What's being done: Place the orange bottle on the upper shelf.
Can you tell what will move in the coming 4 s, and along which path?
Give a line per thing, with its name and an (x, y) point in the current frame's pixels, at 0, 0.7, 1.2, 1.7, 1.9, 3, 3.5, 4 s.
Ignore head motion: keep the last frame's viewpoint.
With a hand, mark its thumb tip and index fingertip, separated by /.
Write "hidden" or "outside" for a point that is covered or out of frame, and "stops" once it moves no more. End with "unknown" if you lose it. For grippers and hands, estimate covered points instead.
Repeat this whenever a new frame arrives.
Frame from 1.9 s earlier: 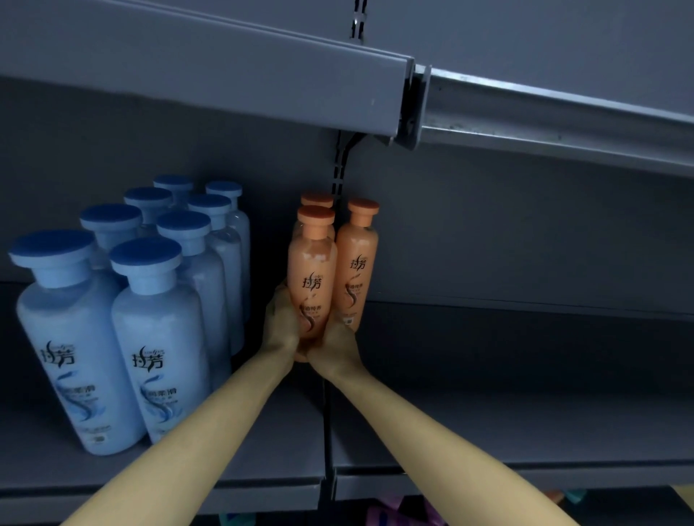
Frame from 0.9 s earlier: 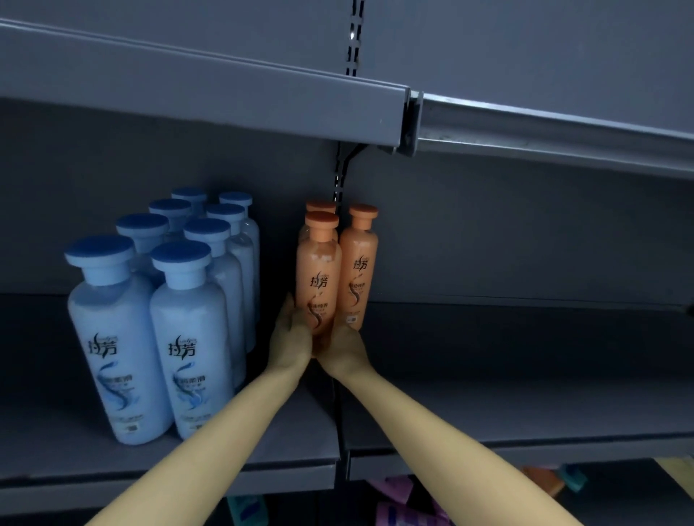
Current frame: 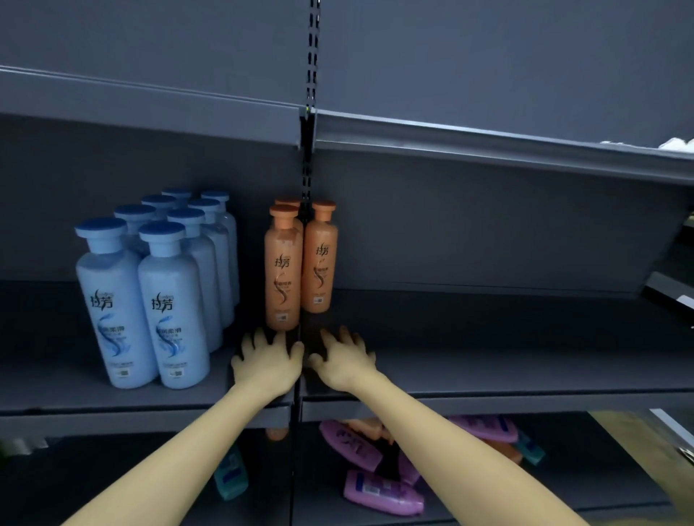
left hand: (296, 340)/(282, 328) (345, 427)/(317, 399) (320, 481)/(295, 453) outside/(242, 521) outside outside outside outside/(316, 507)
right hand: (312, 353)/(322, 327) (358, 448)/(362, 403) (331, 508)/(338, 454) outside/(309, 508) outside outside/(337, 500) outside/(345, 505) (341, 523)/(347, 489)

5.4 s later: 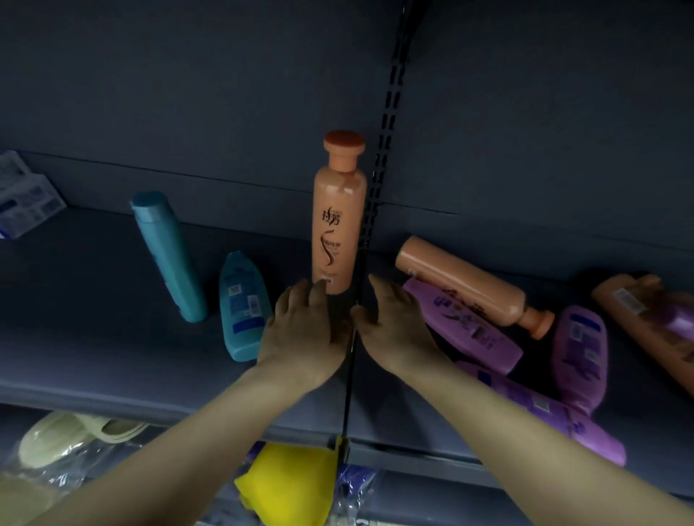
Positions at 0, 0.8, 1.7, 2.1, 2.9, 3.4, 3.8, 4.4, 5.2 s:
orange shampoo bottle: (337, 217) (330, 213) (357, 229) (377, 248) (426, 295) (460, 388) hidden hidden hidden
left hand: (347, 311)/(322, 268) (329, 263)/(331, 201) (331, 294)/(340, 225) (342, 308)/(313, 241) (400, 372)/(377, 301) (414, 450)/(388, 375) outside/(419, 424) unknown
right hand: (351, 302)/(367, 266) (317, 235)/(343, 212) (325, 252)/(365, 225) (350, 266)/(387, 236) (378, 313)/(409, 266) (390, 407)/(408, 322) (425, 492)/(436, 352) unknown

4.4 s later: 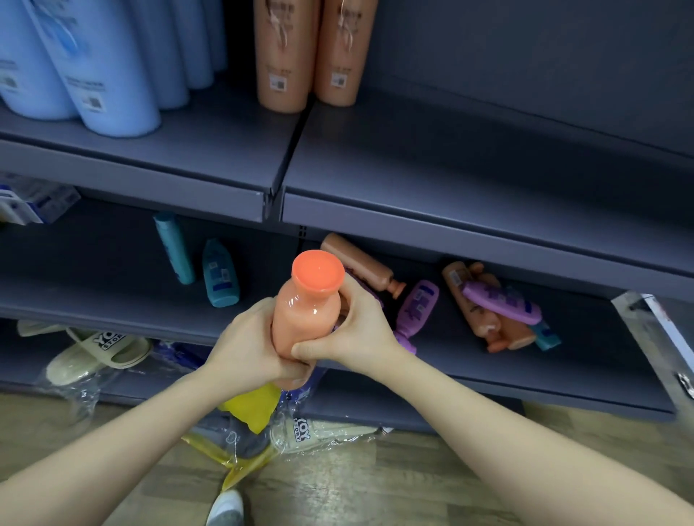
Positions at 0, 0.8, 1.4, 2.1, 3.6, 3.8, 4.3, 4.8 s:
orange shampoo bottle: (285, 43) (285, 43) (285, 43) (285, 43) (302, 72) (303, 69) (302, 57) (299, 38)
orange shampoo bottle: (306, 318) (342, 198) outside outside (352, 2) (353, 9) (351, 15) (349, 8)
left hand: (311, 370)/(295, 327) (340, 313)/(336, 222) (426, 198)/(394, 14) (371, 142)/outside (306, 66)/(245, 2) (311, 73)/(257, 2) (303, 71)/(267, 17) (297, 73)/(263, 16)
right hand: (292, 351)/(307, 293) (310, 254)/(342, 152) (364, 64)/outside (340, 104)/outside (325, 99)/(349, 62) (324, 102)/(348, 65) (320, 109)/(350, 71) (317, 101)/(344, 64)

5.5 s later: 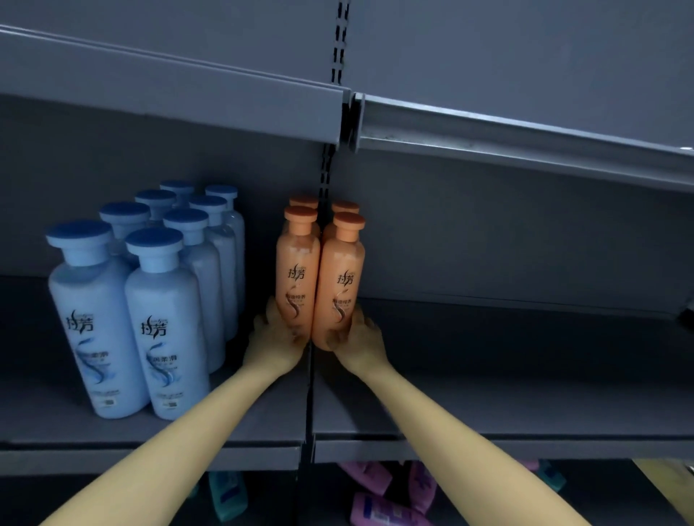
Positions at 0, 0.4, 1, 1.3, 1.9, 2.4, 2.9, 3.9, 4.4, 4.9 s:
left hand: (309, 324)/(274, 289) (322, 375)/(299, 337) (358, 511)/(324, 453) outside/(304, 511) outside outside outside outside outside/(396, 504) (409, 497)/(402, 476)
right hand: (317, 332)/(343, 307) (332, 375)/(344, 338) (384, 500)/(388, 445) outside/(399, 501) outside outside outside outside outside/(414, 510) outside/(405, 505)

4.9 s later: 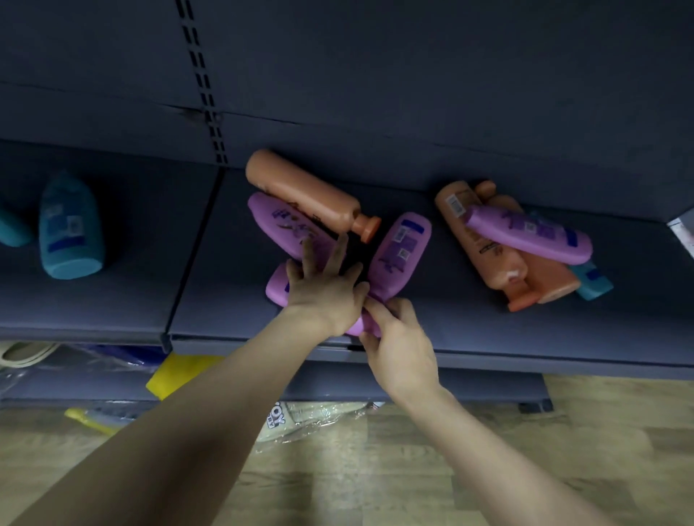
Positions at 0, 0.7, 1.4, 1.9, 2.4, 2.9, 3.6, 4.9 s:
orange shampoo bottle: (310, 195) (310, 195) (310, 195) (310, 195) (310, 195) (300, 197) (288, 209) (320, 241)
purple bottle with blue label: (320, 298) (223, 263) (202, 251) (152, 228) stops
purple bottle with cartoon label: (291, 228) (291, 228) (278, 226) (213, 203) stops
left hand: (365, 280)/(361, 256) (284, 281)/(282, 248) (244, 288)/(260, 251) (222, 259)/(222, 219) (316, 272)/(315, 228) (314, 276)/(312, 237) (296, 286)/(293, 243) (281, 277)/(287, 205)
right hand: (361, 326)/(356, 289) (286, 296)/(275, 275) (295, 260)/(307, 228) (247, 254)/(241, 224) (357, 244)/(366, 207) (344, 238)/(357, 225) (315, 256)/(327, 253) (377, 283)/(365, 295)

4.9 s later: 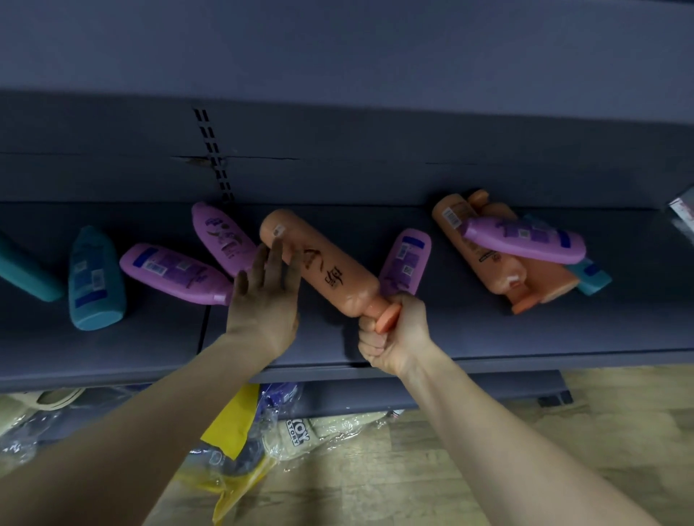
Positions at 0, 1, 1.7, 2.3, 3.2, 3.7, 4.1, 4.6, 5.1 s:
orange shampoo bottle: (329, 270) (358, 301) (332, 265) (345, 288) (423, 375) (497, 393) (583, 417) hidden hidden
left hand: (295, 305)/(295, 239) (322, 307)/(364, 238) (316, 310)/(293, 259) (358, 330)/(338, 302) (458, 450)/(401, 366) (551, 505)/(456, 367) outside/(519, 366) unknown
right hand: (385, 301)/(375, 316) (421, 292)/(421, 303) (385, 298)/(373, 288) (314, 322)/(345, 289) (400, 430)/(425, 363) (472, 475)/(488, 370) outside/(551, 365) unknown

